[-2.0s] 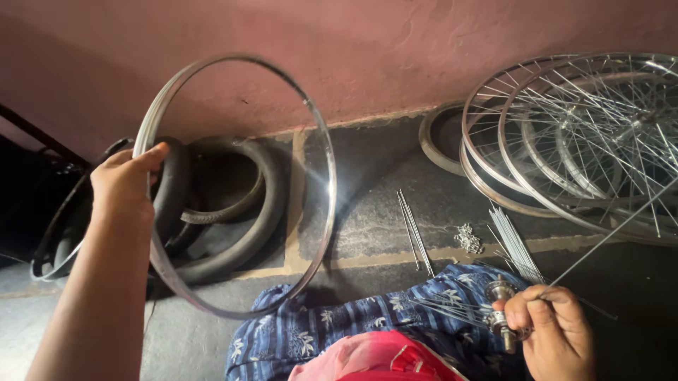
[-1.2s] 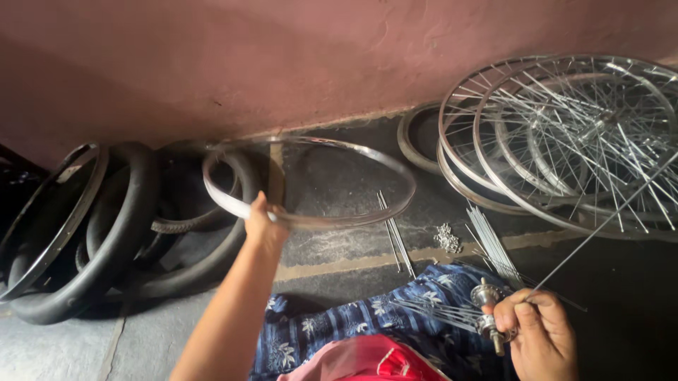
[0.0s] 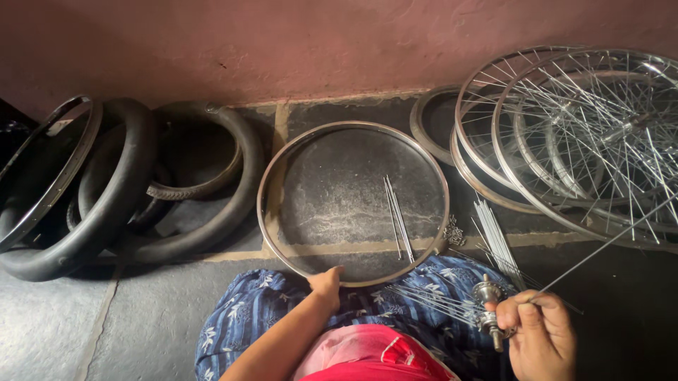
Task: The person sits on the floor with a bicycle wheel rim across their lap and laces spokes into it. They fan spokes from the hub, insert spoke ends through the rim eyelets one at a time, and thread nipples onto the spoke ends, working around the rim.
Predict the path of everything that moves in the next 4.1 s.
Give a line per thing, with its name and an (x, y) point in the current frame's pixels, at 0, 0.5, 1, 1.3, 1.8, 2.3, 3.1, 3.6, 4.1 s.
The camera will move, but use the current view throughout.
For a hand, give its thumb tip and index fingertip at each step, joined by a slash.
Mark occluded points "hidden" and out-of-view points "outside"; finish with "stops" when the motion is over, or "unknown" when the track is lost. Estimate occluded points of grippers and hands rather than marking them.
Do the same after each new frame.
silver bicycle wheel rim: (354, 203) (351, 207) (343, 205) (343, 203) (342, 192) (305, 117) (287, 153) (262, 218) (297, 180)
wheel hub with spokes: (490, 311) (489, 308) (477, 301) (472, 297) (473, 300) (499, 340) (457, 316) (408, 262) (393, 257)
left hand: (341, 260)/(322, 267) (313, 257)/(284, 245) (280, 240)/(270, 252) (284, 229)/(282, 240) (261, 187)/(258, 195) (287, 114)/(266, 89) (289, 213)/(260, 186) (258, 171)/(210, 115) (317, 279)/(283, 219)
right hand: (527, 307)/(519, 303) (525, 306)/(519, 306) (513, 297)/(507, 294) (506, 290)/(497, 290) (505, 293)/(496, 289) (537, 341)/(527, 335) (484, 293)/(477, 291) (411, 244)/(407, 231) (401, 229)/(398, 209)

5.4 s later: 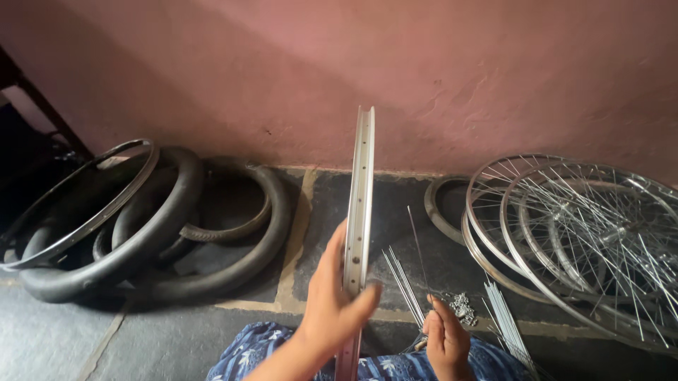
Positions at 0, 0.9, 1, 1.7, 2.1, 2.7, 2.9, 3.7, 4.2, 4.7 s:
silver bicycle wheel rim: (359, 238) (380, 230) (379, 230) (382, 236) (376, 244) (373, 220) (379, 214) (389, 210) (389, 227) (383, 238)
wheel hub with spokes: (426, 337) (421, 318) (419, 316) (416, 279) (401, 291) (386, 256) (387, 247) (404, 247) (406, 266) (399, 263)
small bunch of loose spokes: (404, 286) (404, 286) (404, 286) hidden hidden (409, 281) (408, 275) (458, 240) (525, 341) hidden
left hand: (368, 291)/(343, 224) (370, 345)/(362, 276) (369, 347)/(362, 280) (376, 359)/(361, 298) (400, 242)/(391, 213) (377, 216)/(382, 206) (380, 215)/(386, 207) (386, 215)/(393, 202) (396, 219)/(400, 209) (400, 227)/(405, 208)
right hand: (432, 309)/(431, 290) (426, 287)/(425, 267) (424, 285)/(424, 265) (409, 257)/(409, 238) (393, 262)/(396, 239) (412, 304)/(422, 295) (415, 296)/(424, 290) (465, 275)/(470, 270) (553, 373)/outside (468, 303)/(472, 296)

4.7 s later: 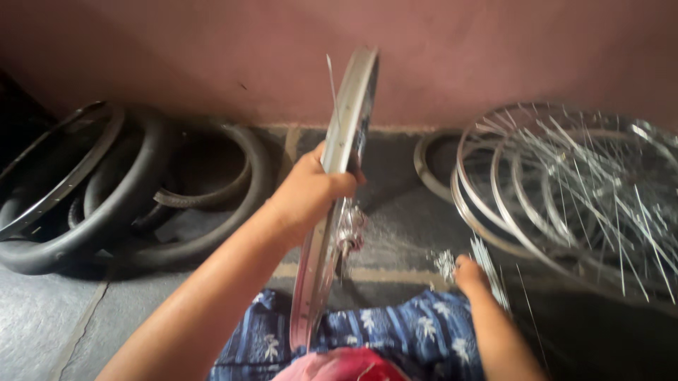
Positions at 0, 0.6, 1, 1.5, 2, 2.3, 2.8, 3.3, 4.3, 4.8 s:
silver bicycle wheel rim: (334, 201) (338, 169) (336, 193) (332, 229) (322, 232) (321, 228) (324, 221) (327, 212) stops
wheel hub with spokes: (351, 228) (349, 215) (347, 237) (339, 282) (332, 289) (333, 286) (333, 287) (333, 285) stops
small metal spoke nipple: hidden hidden hidden (343, 109) (315, 121) (301, 129) (296, 139) (300, 136) (303, 135) (309, 143)
left hand: (351, 188)/(359, 166) (353, 181)/(359, 165) (360, 192)/(359, 182) (357, 234)/(357, 220) (349, 235)/(350, 221) (351, 234)/(351, 222) stops
right hand: (444, 262)/(449, 255) (445, 236)/(447, 240) (429, 210)/(432, 213) (356, 117)/(342, 101) (331, 122)/(315, 123) (331, 122)/(301, 130) (325, 131)/(293, 134) (320, 136)/(297, 129) (324, 138)/(302, 131) (317, 150)/(315, 139)

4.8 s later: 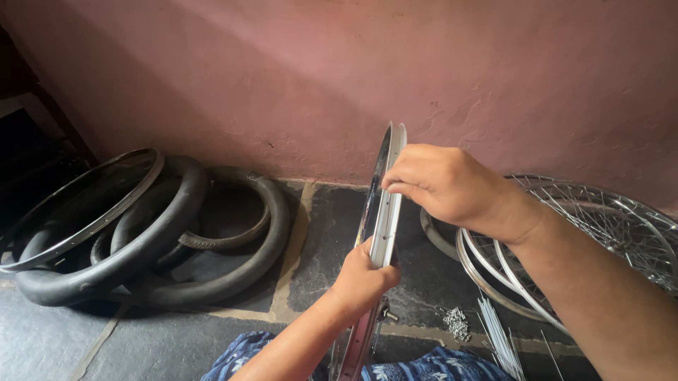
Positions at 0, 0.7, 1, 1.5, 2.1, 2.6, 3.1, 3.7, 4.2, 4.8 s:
silver bicycle wheel rim: (374, 251) (377, 254) (375, 255) (376, 257) (373, 240) (377, 239) (366, 228) (362, 214) (360, 212) (370, 229)
wheel hub with spokes: (379, 310) (382, 312) (381, 311) (382, 313) (386, 299) (389, 292) (381, 289) (382, 275) (383, 281) (389, 282)
small metal spoke nipple: (385, 187) (371, 201) (372, 198) (374, 199) (366, 187) (364, 195) (358, 165) (350, 145) (364, 160) (379, 159)
left hand: (396, 271)/(394, 263) (398, 275)/(396, 267) (394, 277)/(394, 268) (395, 277)/(397, 268) (386, 271)/(392, 252) (392, 267)/(397, 248) (382, 242)/(386, 225) (376, 213)/(380, 202) (376, 185)/(362, 170) (381, 296)/(380, 261)
right hand: (391, 192)/(388, 185) (379, 194)/(406, 190) (372, 199)/(391, 195) (376, 201)/(392, 194) (426, 286)/(430, 273) (395, 301)/(401, 296) (406, 290)/(401, 276) (406, 287)/(407, 280) (407, 293)/(400, 281) (410, 307)/(400, 303)

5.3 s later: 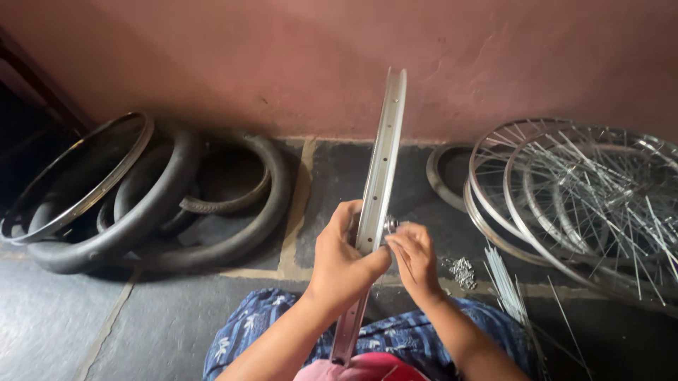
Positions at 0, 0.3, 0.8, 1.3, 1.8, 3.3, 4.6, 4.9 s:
silver bicycle wheel rim: (372, 215) (373, 214) (376, 214) (377, 209) (374, 209) (363, 173) (353, 212) (350, 212)
wheel hub with spokes: (388, 225) (387, 221) (404, 228) (415, 232) (417, 235) (377, 224) (368, 240) hidden
small metal spoke nipple: (395, 102) (398, 104) (403, 105) (404, 101) (401, 104) hidden (361, 96) (358, 95)
left hand: (383, 249)/(373, 210) (379, 273)/(368, 240) (380, 274)/(364, 243) (377, 270)/(364, 249) (373, 271)/(364, 242) (361, 242)/(364, 225) (362, 249)/(353, 223) (362, 250)/(354, 227)
right hand: (393, 243)/(392, 234) (390, 229)/(385, 220) (400, 237)/(396, 230) (399, 250)/(396, 242) (412, 239)/(407, 229) (453, 242)/(459, 249) (342, 223)/(332, 219) (341, 233)/(331, 223)

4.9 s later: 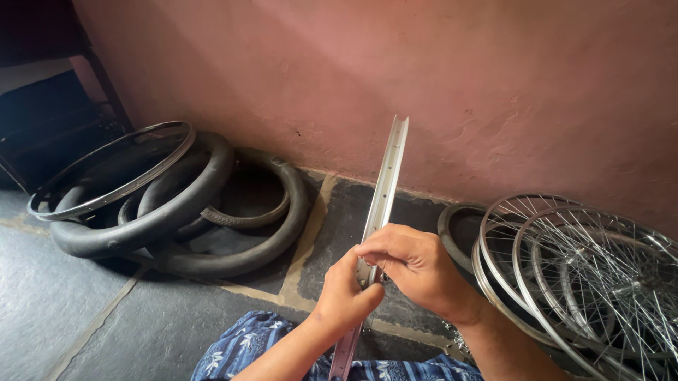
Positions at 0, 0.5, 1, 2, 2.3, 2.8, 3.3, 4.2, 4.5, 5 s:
silver bicycle wheel rim: (371, 246) (383, 242) (385, 243) (389, 241) (390, 243) (391, 237) (391, 234) (396, 206) (412, 215) (405, 235)
wheel hub with spokes: hidden hidden hidden (392, 272) (398, 275) (394, 281) (393, 276) (399, 225) (405, 233) (419, 252)
small metal spoke nipple: (396, 146) (411, 142) (413, 144) (418, 150) (420, 151) (416, 152) (416, 147) hidden hidden hidden
small metal spoke nipple: (358, 253) (368, 253) (378, 254) (377, 260) (380, 264) (371, 268) (373, 257) (407, 171) (439, 166) (434, 154)
left hand: (376, 282)/(372, 260) (394, 268)/(392, 246) (389, 282)/(389, 245) (395, 286)/(391, 261) (398, 288)/(391, 267) (391, 293)/(391, 276) (393, 282)/(390, 269) (386, 271)/(377, 235) (381, 291)/(389, 268) (401, 313)/(405, 277)
right hand: (367, 260)/(361, 248) (376, 248)/(393, 244) (370, 270)/(388, 221) (374, 266)/(400, 228) (371, 269)/(411, 238) (396, 301)/(403, 303) (393, 289)/(399, 300) (413, 300)/(413, 298) (405, 304)/(401, 309) (416, 297)/(413, 301)

